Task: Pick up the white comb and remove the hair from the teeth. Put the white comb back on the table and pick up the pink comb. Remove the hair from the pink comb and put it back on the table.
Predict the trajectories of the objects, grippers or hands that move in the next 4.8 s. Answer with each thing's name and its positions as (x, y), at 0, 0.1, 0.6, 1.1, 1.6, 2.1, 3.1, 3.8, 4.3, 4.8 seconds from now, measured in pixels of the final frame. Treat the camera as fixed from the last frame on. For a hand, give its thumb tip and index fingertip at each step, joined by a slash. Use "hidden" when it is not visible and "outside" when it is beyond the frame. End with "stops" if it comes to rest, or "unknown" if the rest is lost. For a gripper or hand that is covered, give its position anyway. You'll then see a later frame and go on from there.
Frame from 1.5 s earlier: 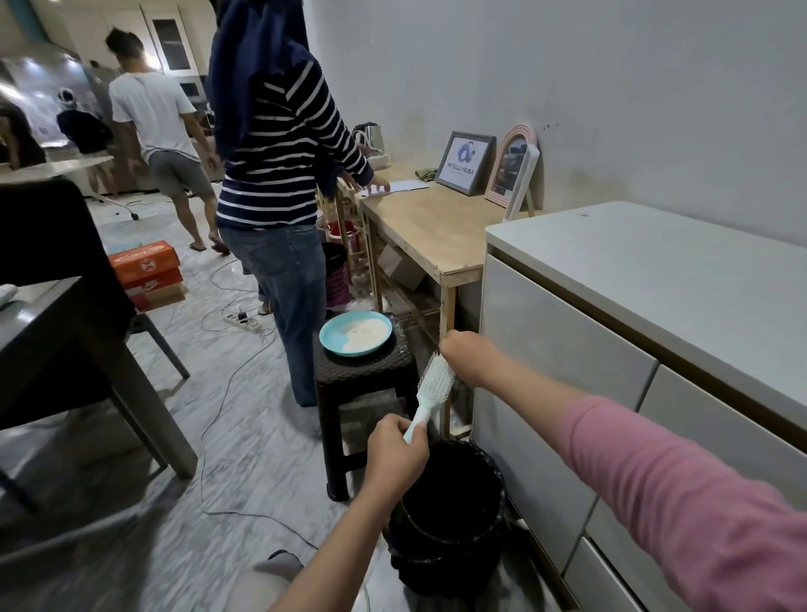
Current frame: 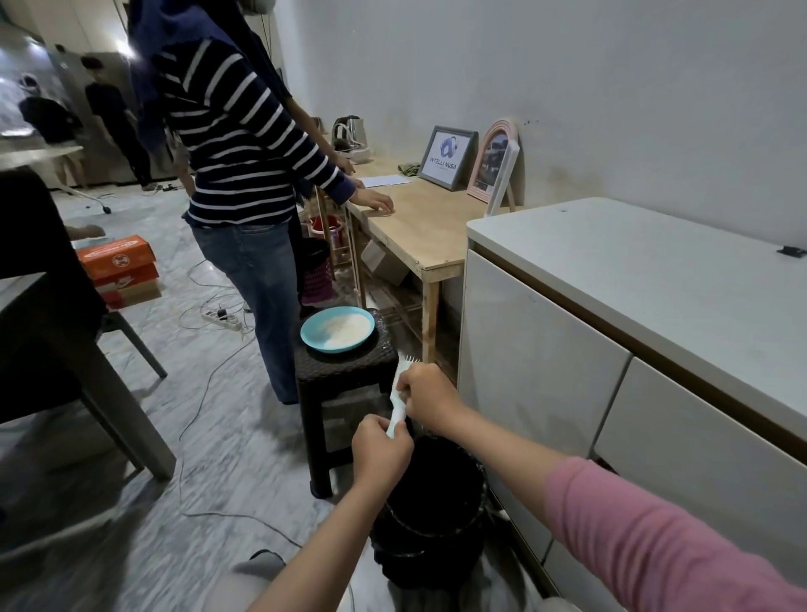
pale mint-white hairbrush: (400, 400) (401, 405) (377, 407) (376, 399) (401, 375) (481, 256) outside outside outside outside
left hand: (399, 419)/(396, 433) (401, 424)/(400, 445) (378, 423)/(388, 439) (375, 420)/(379, 430) (395, 397)/(398, 406) (479, 270)/(478, 279) outside outside outside outside
right hand: (407, 388)/(403, 389) (409, 398)/(404, 398) (419, 372)/(417, 369) (435, 397)/(421, 361) (418, 352)/(425, 342) (504, 235)/(513, 235) outside outside outside outside

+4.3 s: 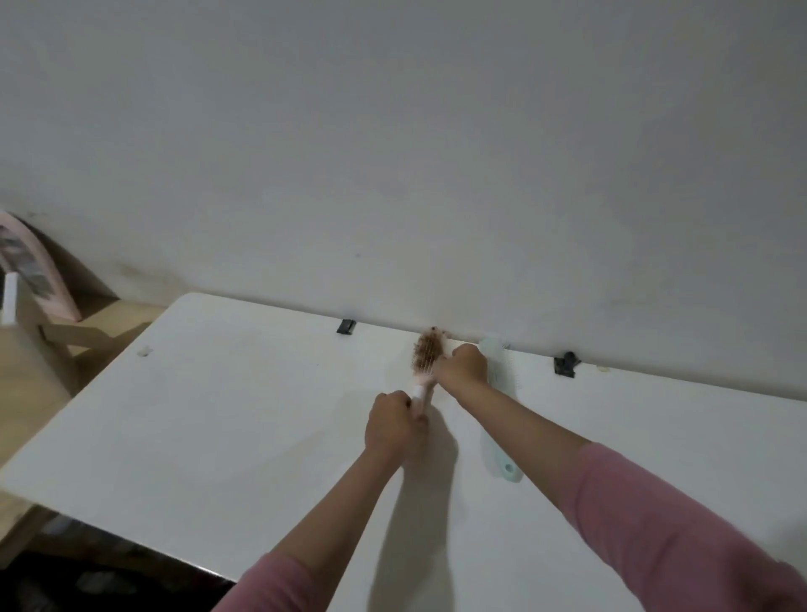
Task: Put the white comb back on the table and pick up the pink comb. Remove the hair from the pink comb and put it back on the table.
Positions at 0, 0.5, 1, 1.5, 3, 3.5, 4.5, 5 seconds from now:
pink hairbrush: (422, 387) (372, 417) (124, 578) outside outside outside outside outside
left hand: (418, 413)/(406, 422) (389, 446)/(368, 453) outside outside outside outside outside outside
right hand: (444, 364)/(444, 363) (380, 380)/(377, 380) (104, 530)/(91, 546) outside outside outside outside outside

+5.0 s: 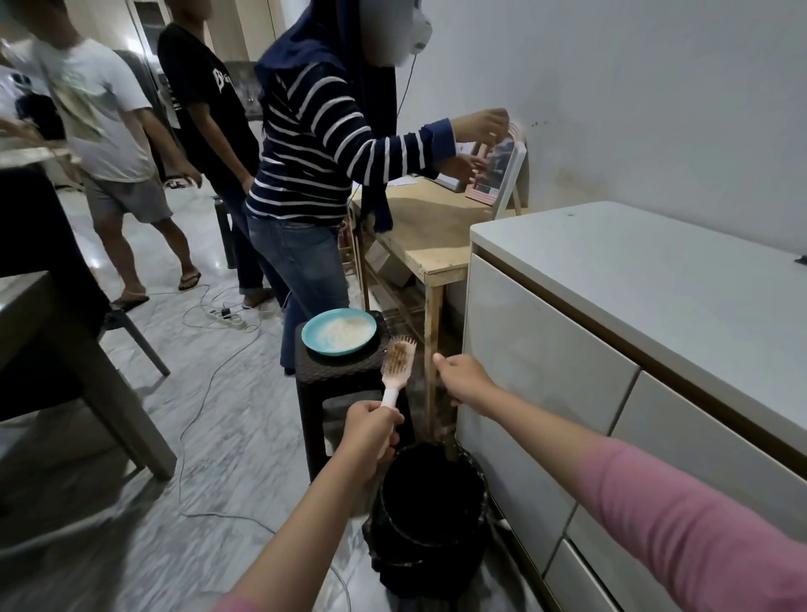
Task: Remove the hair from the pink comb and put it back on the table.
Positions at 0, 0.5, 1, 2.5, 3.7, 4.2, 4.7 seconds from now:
pink hairbrush: (391, 394) (336, 411) (353, 402) (388, 409) (303, 432) (363, 389) (396, 395)
left hand: (396, 419)/(399, 416) (347, 426)/(350, 424) (365, 427)/(367, 422) (395, 439)/(398, 436) (321, 438)/(321, 439) (369, 414)/(372, 411) (398, 424)/(399, 418)
right hand: (435, 351)/(441, 380) (466, 335)/(468, 365) (449, 372)/(437, 372) (423, 366)/(413, 368) (487, 360)/(481, 371) (468, 380)/(459, 378) (401, 360)/(421, 347)

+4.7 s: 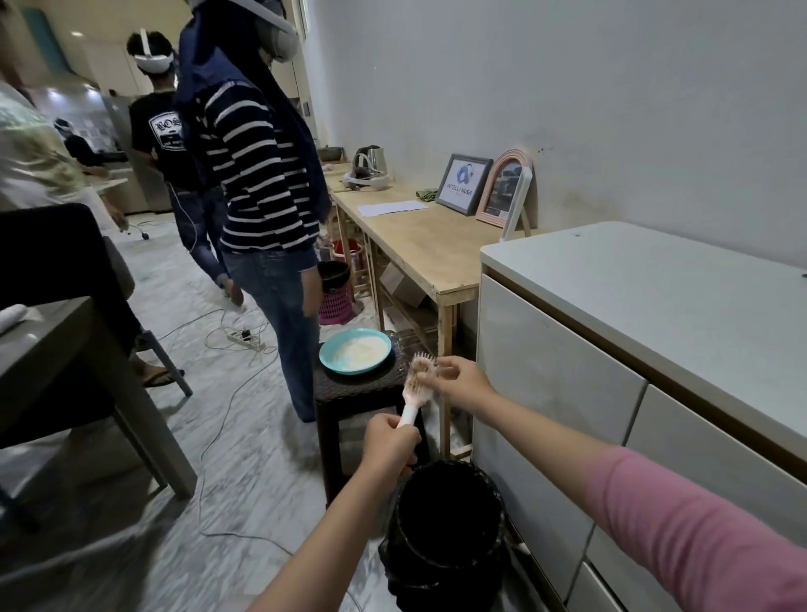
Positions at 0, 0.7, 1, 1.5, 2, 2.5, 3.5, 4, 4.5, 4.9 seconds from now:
pink hairbrush: (410, 410) (404, 417) (397, 419) (358, 426) (376, 412) (400, 405) (415, 404) (351, 416) (364, 398) (418, 383)
left hand: (413, 438)/(414, 432) (409, 444)/(413, 441) (404, 439)/(406, 439) (367, 438)/(372, 439) (385, 435)/(389, 431) (407, 431)/(408, 430) (418, 429)/(421, 425) (364, 430)/(363, 429) (370, 421)/(376, 421) (421, 410)/(428, 407)
right hand: (415, 377)/(434, 364) (427, 383)/(429, 392) (430, 385)/(434, 383) (475, 370)/(478, 378) (468, 372)/(467, 379) (440, 370)/(440, 362) (440, 376)/(442, 379) (480, 365)/(483, 369) (482, 384)/(473, 375) (429, 380)/(420, 379)

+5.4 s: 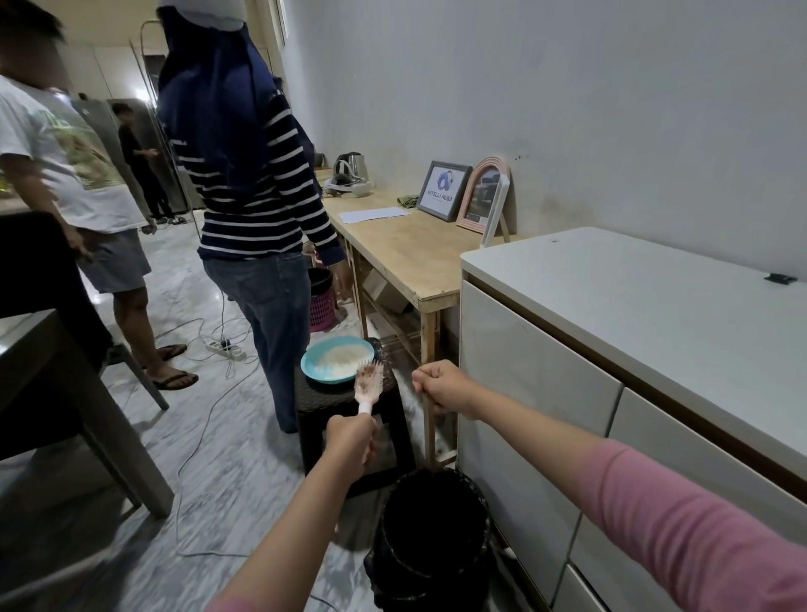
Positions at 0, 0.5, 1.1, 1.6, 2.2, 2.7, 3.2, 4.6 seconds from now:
pink hairbrush: (364, 410) (340, 416) (350, 407) (365, 402) (387, 414) (351, 425) (363, 422) (376, 434)
left hand: (372, 428)/(374, 427) (351, 419)/(356, 419) (360, 425)/(355, 422) (371, 421)/(374, 422) (385, 436)/(386, 430) (357, 446)/(359, 441) (371, 444)/(373, 443) (380, 457)/(381, 453)
right hand: (413, 372)/(419, 391) (405, 358)/(410, 375) (426, 406)/(419, 390) (429, 388)/(425, 379) (411, 367)/(400, 363) (434, 342)/(431, 340) (458, 397)/(451, 383) (439, 356)/(435, 354)

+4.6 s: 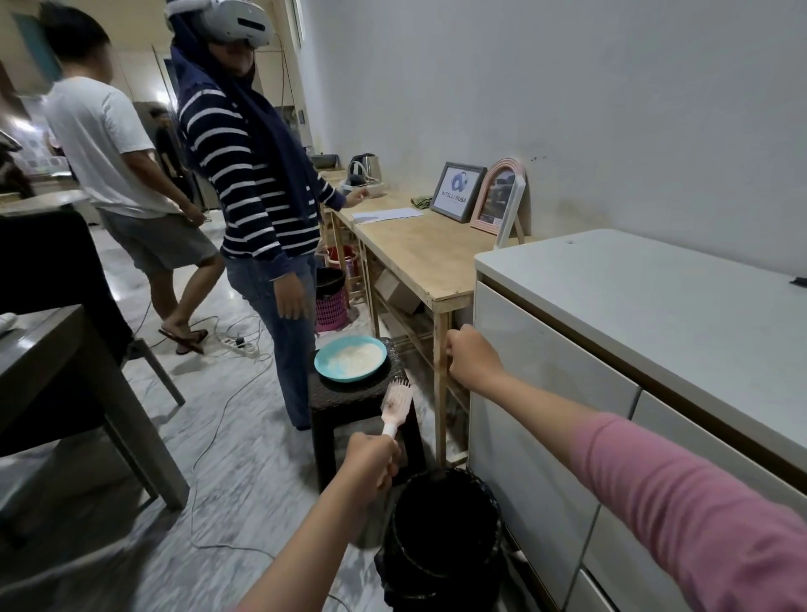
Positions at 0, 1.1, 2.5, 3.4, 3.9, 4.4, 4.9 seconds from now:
pink hairbrush: (390, 432) (411, 410) (406, 399) (360, 409) (377, 411) (390, 410) (385, 415)
left hand: (393, 454)/(395, 451) (414, 431)/(415, 428) (407, 423)/(411, 420) (368, 431)/(371, 427) (382, 431)/(382, 428) (391, 434)/(393, 428) (385, 443)/(391, 439)
right hand: (453, 356)/(449, 354) (411, 379)/(406, 381) (436, 382)/(440, 359) (450, 402)/(441, 407) (439, 396)/(430, 378) (407, 356)/(416, 361) (438, 347)/(435, 358)

